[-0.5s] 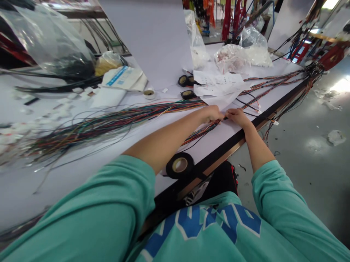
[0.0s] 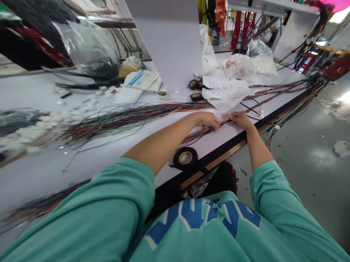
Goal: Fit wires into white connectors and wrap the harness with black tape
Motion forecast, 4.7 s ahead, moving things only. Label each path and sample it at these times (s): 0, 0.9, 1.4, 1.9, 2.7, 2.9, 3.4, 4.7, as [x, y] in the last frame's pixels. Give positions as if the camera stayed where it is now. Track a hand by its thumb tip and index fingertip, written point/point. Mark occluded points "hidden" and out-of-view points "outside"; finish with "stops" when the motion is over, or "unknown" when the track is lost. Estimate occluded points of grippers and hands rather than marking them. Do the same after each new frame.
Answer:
multicolored wire harness: [212, 128] [204, 127] [206, 123] [203, 124] [200, 128] [200, 128] [200, 127] [161, 141]
right hand: [229, 117]/[230, 121] [222, 117]/[221, 116] [217, 119]/[219, 118] [224, 97]/[227, 106] [226, 130]/[231, 128] [224, 133]/[231, 131] [259, 88]/[262, 94] [85, 104]/[96, 110]

